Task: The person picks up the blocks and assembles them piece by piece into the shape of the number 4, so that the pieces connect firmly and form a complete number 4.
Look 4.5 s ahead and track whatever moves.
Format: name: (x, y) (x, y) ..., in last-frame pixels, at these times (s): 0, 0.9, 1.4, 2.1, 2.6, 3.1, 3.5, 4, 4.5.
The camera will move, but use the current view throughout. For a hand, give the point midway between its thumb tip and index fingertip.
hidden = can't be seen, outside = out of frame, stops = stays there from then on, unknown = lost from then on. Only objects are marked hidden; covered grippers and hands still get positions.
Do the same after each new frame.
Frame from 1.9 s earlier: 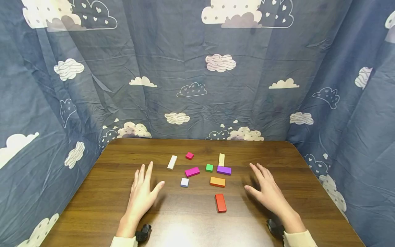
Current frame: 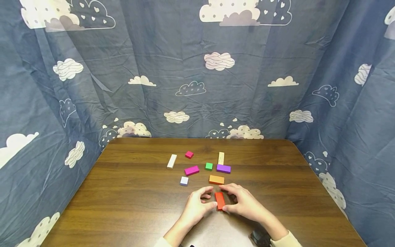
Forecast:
red rectangular block: (220, 200) (220, 201) (220, 201) (217, 199) (208, 198) (202, 196) stops
left hand: (221, 194) (223, 198) (224, 199) (222, 200) (213, 198) (207, 197) stops
right hand: (226, 195) (225, 199) (225, 200) (223, 200) (214, 198) (208, 196) stops

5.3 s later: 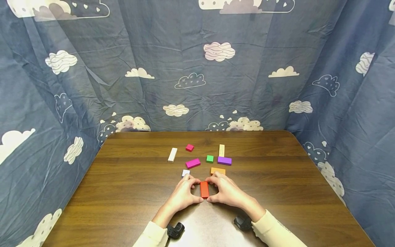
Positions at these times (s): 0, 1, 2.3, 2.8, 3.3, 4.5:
right hand: (211, 190) (218, 170) (223, 172) stops

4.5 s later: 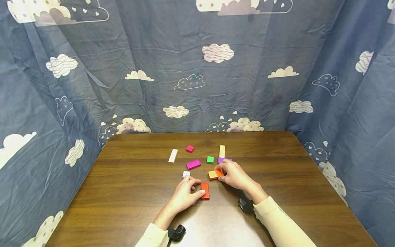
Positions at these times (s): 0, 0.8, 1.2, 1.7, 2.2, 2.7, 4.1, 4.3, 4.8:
orange rectangular block: (216, 174) (215, 175) (212, 174) (206, 175) stops
right hand: (222, 174) (221, 174) (218, 173) (211, 171) (209, 171) (208, 174) (207, 175) (207, 176) (209, 171)

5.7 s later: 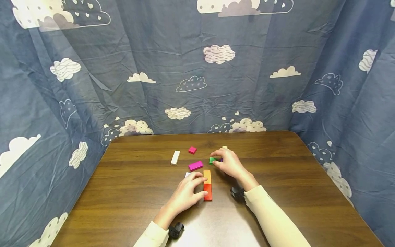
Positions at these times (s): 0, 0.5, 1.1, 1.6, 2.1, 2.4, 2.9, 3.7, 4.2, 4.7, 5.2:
green square block: (212, 161) (213, 161) (212, 161) (212, 161) (211, 162) (209, 164) (206, 168) stops
left hand: (213, 185) (215, 189) stops
right hand: (217, 158) (218, 160) (218, 162) (218, 161) (217, 161) (214, 163) (212, 167) (212, 167) (212, 168) (213, 166) (217, 161)

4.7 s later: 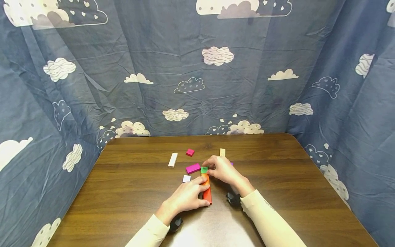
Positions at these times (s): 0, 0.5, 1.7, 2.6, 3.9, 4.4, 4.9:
purple rectangular block: (231, 163) (231, 163) (224, 165) (225, 167) (219, 168) (216, 170) (215, 170)
right hand: (211, 168) (216, 164) (228, 164) (229, 166) (223, 167) (220, 168) (219, 169)

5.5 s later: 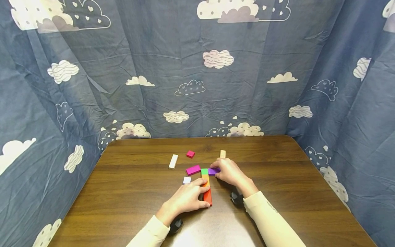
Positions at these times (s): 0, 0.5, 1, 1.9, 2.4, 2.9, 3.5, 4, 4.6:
right hand: (218, 171) (219, 170) (219, 169) (225, 161) (227, 156) stops

